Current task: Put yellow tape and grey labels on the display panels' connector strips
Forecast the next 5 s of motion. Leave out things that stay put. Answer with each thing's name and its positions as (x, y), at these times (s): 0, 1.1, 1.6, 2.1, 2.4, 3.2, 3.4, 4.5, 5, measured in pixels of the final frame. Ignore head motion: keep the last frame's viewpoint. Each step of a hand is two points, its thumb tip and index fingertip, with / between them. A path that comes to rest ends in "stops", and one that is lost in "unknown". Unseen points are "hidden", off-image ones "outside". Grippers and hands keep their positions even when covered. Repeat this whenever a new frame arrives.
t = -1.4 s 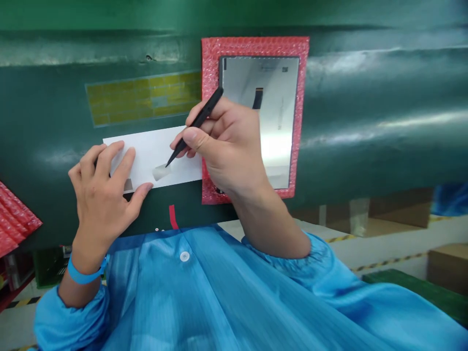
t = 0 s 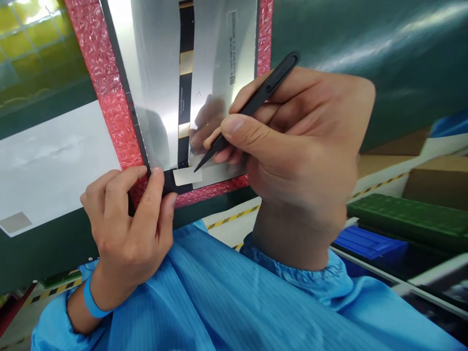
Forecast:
black tweezers: (247, 110) (245, 112) (242, 112) (243, 112) (244, 112) (247, 110) (249, 109) (255, 108) (289, 112)
small grey label: (187, 175) (189, 174) (187, 175) (187, 174) (187, 174) (186, 174) (185, 174) (180, 173) (177, 178)
left hand: (166, 201)/(167, 172) (166, 200)/(167, 175) (166, 199)/(168, 173) (166, 198)/(166, 173) (168, 201)/(171, 178) (168, 201)/(180, 177) (168, 200)/(180, 177) (167, 199)/(178, 175) (212, 213)/(196, 169)
right hand: (208, 114)/(226, 118) (206, 120)/(225, 118) (203, 118)/(228, 122) (203, 118)/(221, 121) (204, 118)/(225, 123) (204, 118)/(227, 125) (210, 114)/(228, 121) (213, 123)/(239, 126) (247, 119)/(267, 127)

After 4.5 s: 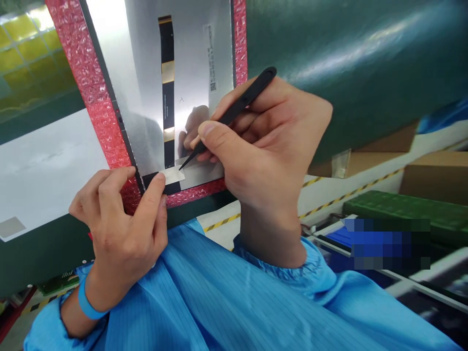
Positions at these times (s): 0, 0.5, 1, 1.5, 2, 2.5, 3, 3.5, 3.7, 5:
black tweezers: (228, 117) (257, 120) (33, 252) hidden outside outside outside outside outside outside
small grey label: (172, 175) (156, 183) stops
left hand: (157, 201)/(166, 178) (199, 214)/(182, 172) (157, 230)/(135, 209) outside outside outside outside outside outside outside
right hand: (195, 129)/(214, 133) (224, 126)/(239, 133) unknown

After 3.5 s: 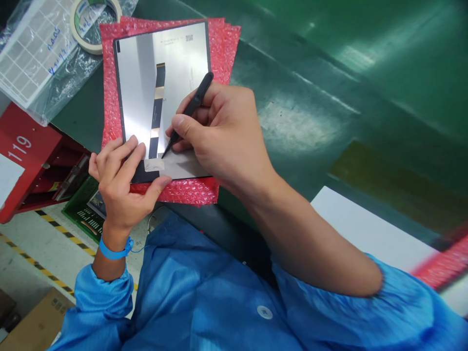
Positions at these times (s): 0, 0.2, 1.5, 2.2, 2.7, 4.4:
black tweezers: (188, 113) (192, 115) (193, 139) (195, 141) (199, 133) hidden
left hand: (169, 176)/(149, 147) (168, 176)/(149, 147) (171, 179)/(148, 151) (173, 180)/(149, 153) (172, 180)/(148, 151) outside
right hand: (155, 117)/(177, 122) (155, 117)/(181, 124) (170, 147)/(174, 154) (167, 150)/(175, 157) (174, 136)/(180, 145) unknown

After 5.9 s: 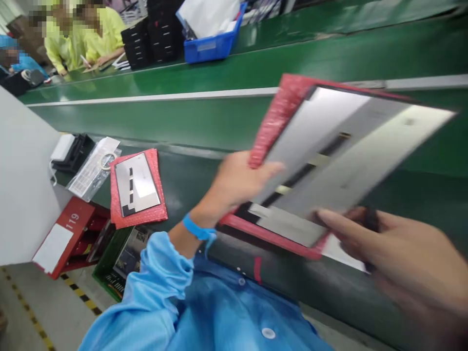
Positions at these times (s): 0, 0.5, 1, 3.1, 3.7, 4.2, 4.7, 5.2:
black tweezers: (371, 226) (157, 190) (161, 191) (329, 187) (325, 188) (325, 184) (295, 184) (361, 182)
display panel on red bubble wrap: (329, 164) (134, 188) (137, 190) (164, 109) (160, 107) (155, 103) stops
stack of display panels in red bubble wrap: (137, 186) (137, 186) (142, 201) (164, 119) (161, 116) (157, 109) stops
small grey label: (258, 211) (124, 208) (130, 210) hidden hidden hidden hidden hidden
left hand: (282, 164)/(280, 168) (119, 180)/(119, 182) (122, 183)/(125, 186) (157, 107)/(157, 112) (157, 105)/(158, 111) (282, 207)/(273, 215) (270, 201)/(267, 210) (250, 218)/(253, 209)
right hand: (305, 209)/(337, 231) (147, 194)/(153, 197) (149, 195)/(160, 193) (298, 163)/(283, 168) (302, 157)/(280, 169) (333, 154)/(312, 180) (287, 174)/(277, 189) (336, 174)/(346, 181)

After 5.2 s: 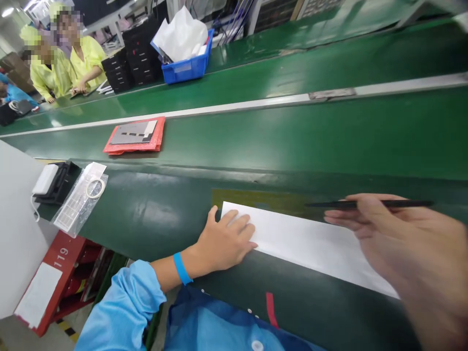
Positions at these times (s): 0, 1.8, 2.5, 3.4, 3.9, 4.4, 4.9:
black tweezers: (369, 204) (395, 214) (311, 222) (328, 242) (465, 249) (397, 281) (332, 211)
white backing sheet: (311, 244) (311, 244) (311, 244) (318, 239) (376, 231) (385, 232) (385, 232)
sheet of grey labels: hidden hidden (224, 224) (217, 241) (249, 254) (262, 256) (256, 252)
left hand: (256, 246)/(257, 233) (108, 163)/(99, 160) (284, 258)/(289, 247) (262, 285)/(274, 275) (342, 334)/(332, 309) (339, 291)/(327, 288) (269, 225)/(271, 213)
right hand: (340, 197)/(351, 201) (362, 207)/(368, 210) (292, 226)/(309, 219) (304, 249)/(312, 235) (406, 260)/(415, 240) (384, 276)/(346, 271) (313, 202)/(324, 208)

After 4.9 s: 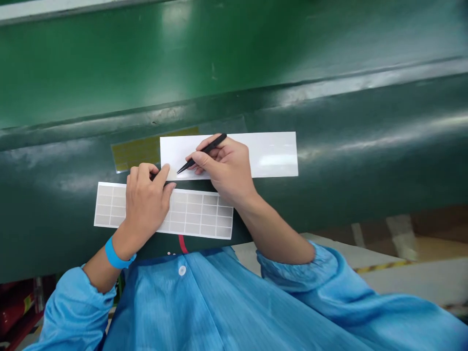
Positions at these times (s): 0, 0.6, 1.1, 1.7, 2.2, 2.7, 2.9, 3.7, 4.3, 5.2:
black tweezers: (202, 153) (196, 150) (199, 145) (211, 141) (223, 164) (225, 170) (225, 170) (237, 175) (235, 174) (238, 188)
small grey label: (171, 175) (170, 174) (172, 170) (182, 165) (191, 187) (193, 188) (193, 187) (198, 188) stops
left hand: (168, 180)/(167, 166) (167, 177)/(169, 167) (164, 178)/(166, 164) (162, 179)/(164, 164) (164, 179)/(166, 165) (178, 185)/(169, 164) (177, 185)/(168, 164) (170, 187)/(165, 162) (180, 189)/(165, 160) (179, 188)/(165, 164)
right hand: (188, 149)/(198, 150) (180, 149)/(192, 150) (188, 138)/(195, 142) (198, 136)/(207, 138) (208, 158)/(217, 162) (210, 165)/(218, 170) (209, 166)/(218, 172) (225, 170)/(227, 176) (223, 170)/(226, 175) (223, 187)/(225, 190)

